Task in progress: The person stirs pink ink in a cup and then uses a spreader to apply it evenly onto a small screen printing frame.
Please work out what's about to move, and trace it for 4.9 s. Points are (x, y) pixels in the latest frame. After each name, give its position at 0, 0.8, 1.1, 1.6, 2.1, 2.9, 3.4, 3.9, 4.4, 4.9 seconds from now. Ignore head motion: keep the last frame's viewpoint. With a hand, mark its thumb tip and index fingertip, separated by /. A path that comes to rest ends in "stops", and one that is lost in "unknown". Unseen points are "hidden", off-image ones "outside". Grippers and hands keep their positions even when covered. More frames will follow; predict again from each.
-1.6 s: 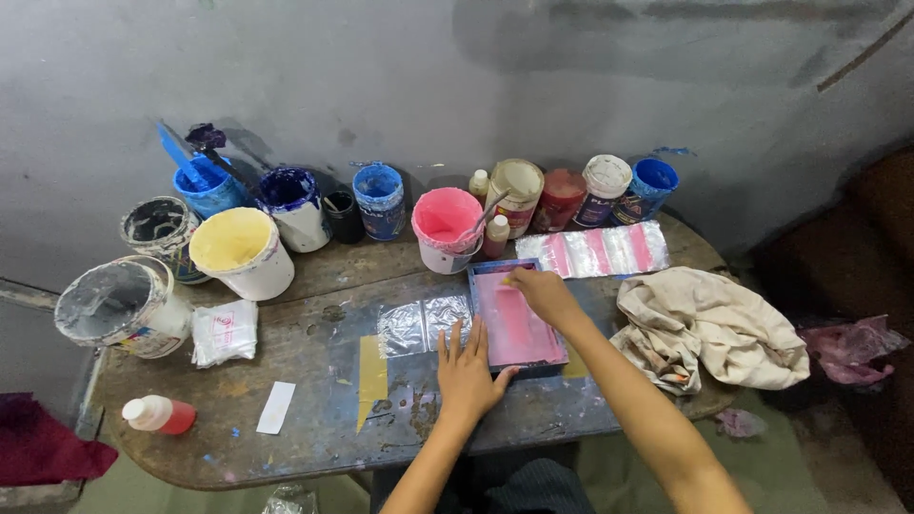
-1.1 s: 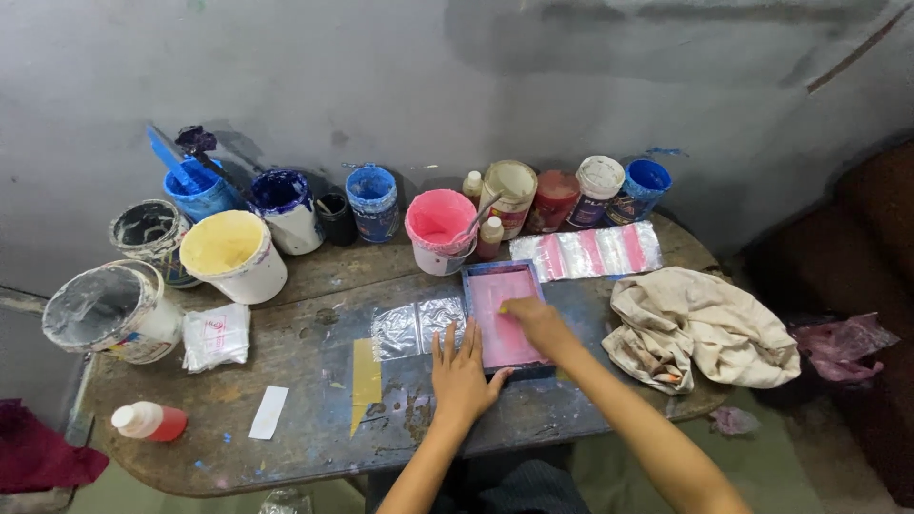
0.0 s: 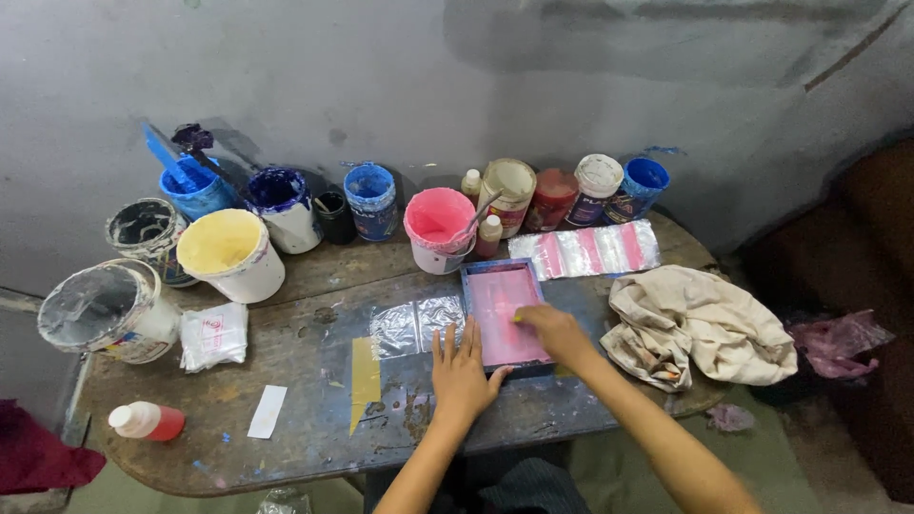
small yellow ink spreader: (516, 318) (480, 285) (486, 317) (495, 331) (492, 310) (509, 362) (522, 355) stops
left hand: (510, 371)/(475, 327) (512, 372)/(475, 329) (510, 372)/(475, 328) (511, 372)/(476, 328) (511, 372)/(476, 327) (508, 375)/(476, 325) (443, 345)/(427, 323) stops
right hand: (534, 316)/(515, 320) (493, 281)/(482, 280) (508, 312)/(493, 313) (513, 330)/(500, 331) (515, 307)/(496, 309) (512, 371)/(510, 353) (547, 333)/(556, 328) (547, 334)/(552, 333) stops

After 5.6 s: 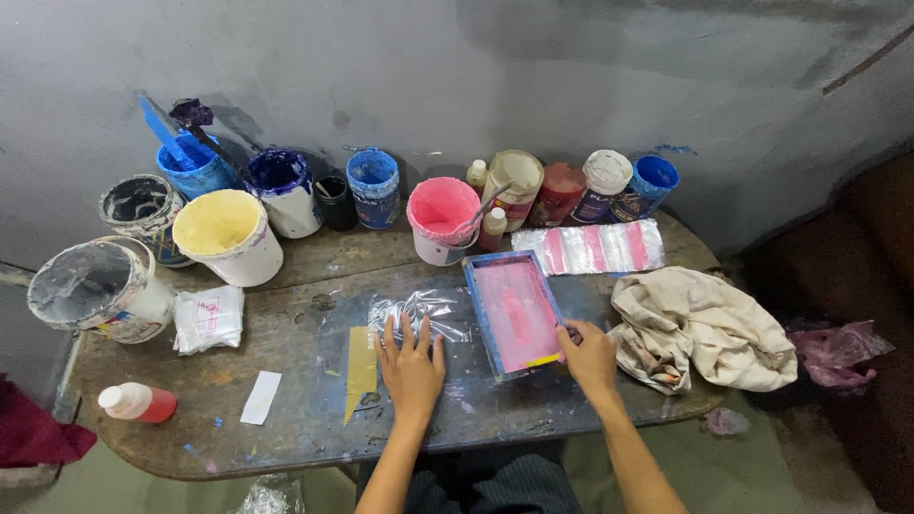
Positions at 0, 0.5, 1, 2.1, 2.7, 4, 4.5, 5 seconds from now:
blue screen printing frame with pink mesh: (516, 314) (520, 311) (568, 286) (454, 331) (440, 328) stops
small yellow ink spreader: (541, 360) (541, 360) (541, 360) (541, 360) (541, 360) (541, 360) (541, 360) (433, 378)
left hand: (439, 337)/(428, 321) (438, 338)/(428, 321) (436, 336)/(427, 320) (378, 357)/(373, 337) (377, 357)/(372, 336) (377, 357)/(371, 339) (373, 359)/(369, 338) (453, 408)/(404, 331)
right hand: (560, 330)/(564, 327) (563, 329)/(566, 326) (605, 320)/(607, 318) (501, 349)/(504, 346) (483, 348)/(485, 346) (483, 348)/(486, 346) (484, 349)/(488, 344) (453, 393)/(450, 366)

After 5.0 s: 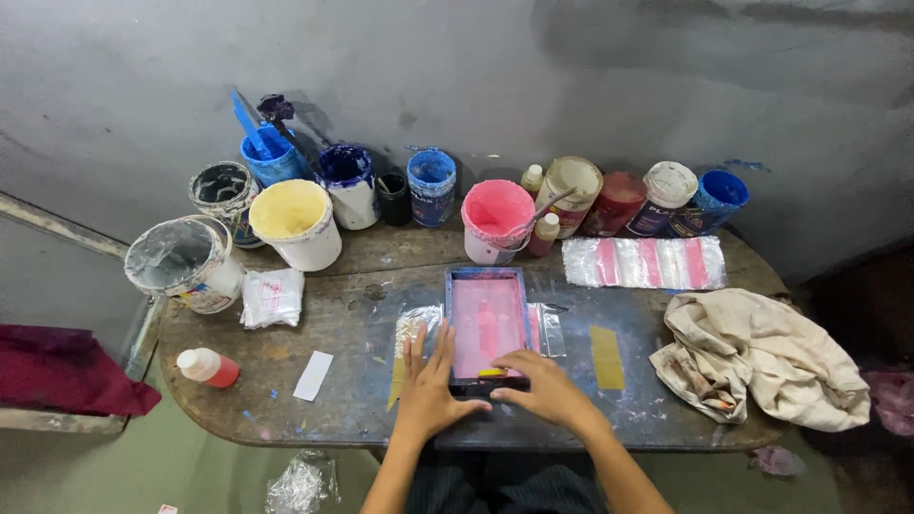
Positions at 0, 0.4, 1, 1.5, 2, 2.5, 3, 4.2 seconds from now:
small yellow ink spreader: (491, 373) (485, 364) (484, 292) (475, 338) (489, 304) (477, 319) (483, 370) (496, 363)
left hand: (492, 409)/(450, 328) (495, 388)/(446, 325) stops
right hand: (493, 394)/(491, 367) (494, 367)/(488, 361) (491, 293)/(487, 291) (488, 347)/(484, 341) (488, 304)/(490, 302) (497, 326)/(485, 319) (498, 375)/(493, 372) (506, 365)/(502, 363)

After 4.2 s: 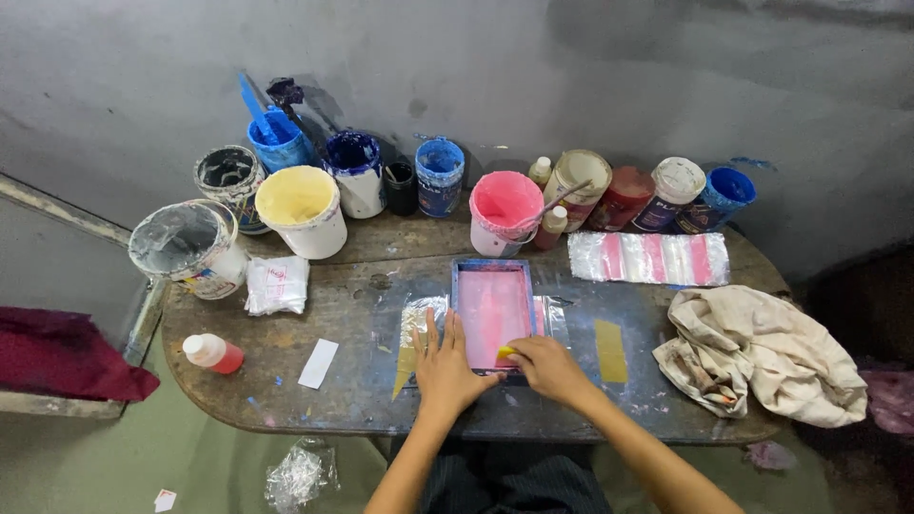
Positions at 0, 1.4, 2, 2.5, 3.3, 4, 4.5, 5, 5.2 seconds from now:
small yellow ink spreader: (506, 353) (489, 292) (479, 293) (484, 277) (486, 285) (489, 343) (488, 285) (489, 346) (493, 355)
right hand: (510, 356)/(506, 354) (489, 301)/(494, 296) (483, 301)/(487, 300) (484, 284)/(492, 279) (492, 291)/(482, 287) (497, 350)/(490, 340) (491, 289)/(485, 284) (501, 354)/(493, 347) (497, 361)/(492, 359)

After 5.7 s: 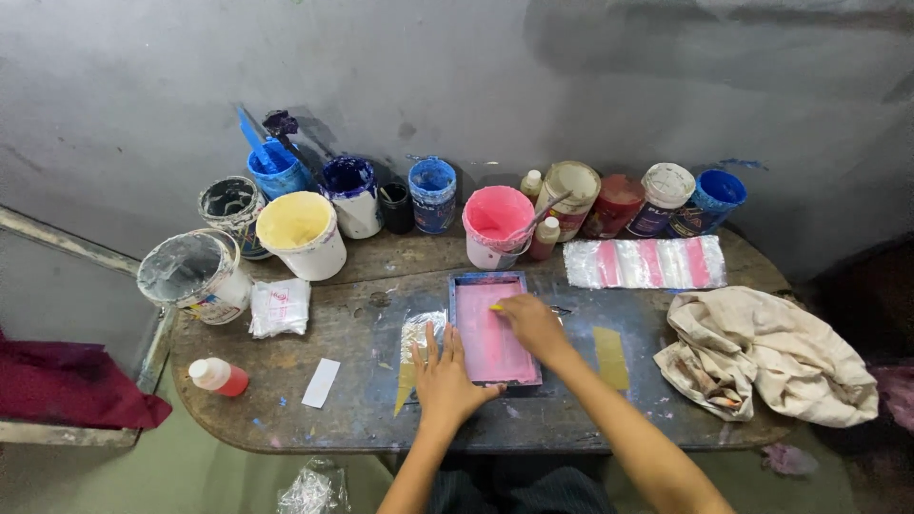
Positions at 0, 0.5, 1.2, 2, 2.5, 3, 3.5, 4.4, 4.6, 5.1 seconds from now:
small yellow ink spreader: (497, 307) (504, 377) (493, 342) (486, 362) (495, 302) (500, 377) (482, 364) (487, 329) (491, 359) (483, 302)
right hand: (502, 311)/(495, 306) (508, 380)/(505, 374) (498, 348)/(493, 344) (494, 371)/(488, 365) (498, 302)/(491, 307) (504, 382)/(499, 378) (484, 368)/(479, 365) (498, 332)/(486, 330) (498, 364)/(492, 361) (483, 307)/(482, 304)

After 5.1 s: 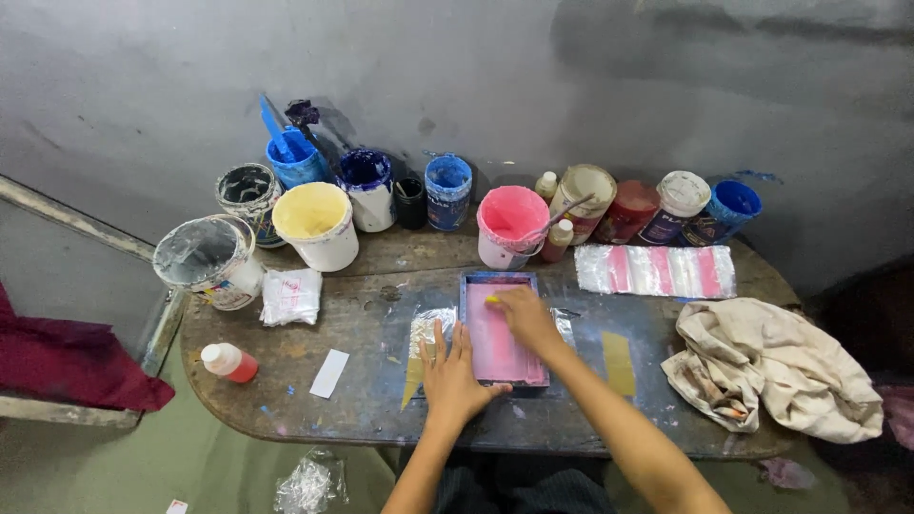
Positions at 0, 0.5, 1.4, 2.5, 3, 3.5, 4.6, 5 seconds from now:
blue screen printing frame with pink mesh: (503, 331) (503, 331) (504, 329) (502, 329) (498, 325) (443, 324) (461, 333) (463, 329)
small yellow ink spreader: (493, 300) (493, 372) stops
left hand: (511, 390)/(465, 330) (503, 389)/(465, 329) (470, 346)/(447, 357) (467, 355)/(453, 361) (464, 353)/(451, 363) (407, 357)/(388, 378) (422, 358)/(403, 376) (429, 355)/(418, 367)
right hand: (492, 305)/(491, 302) (499, 376)/(491, 374) (573, 341)/(571, 337) (567, 347)/(568, 338) (567, 347)/(567, 338) (570, 349)/(572, 336) (579, 348)/(586, 348) (584, 345)/(590, 349)

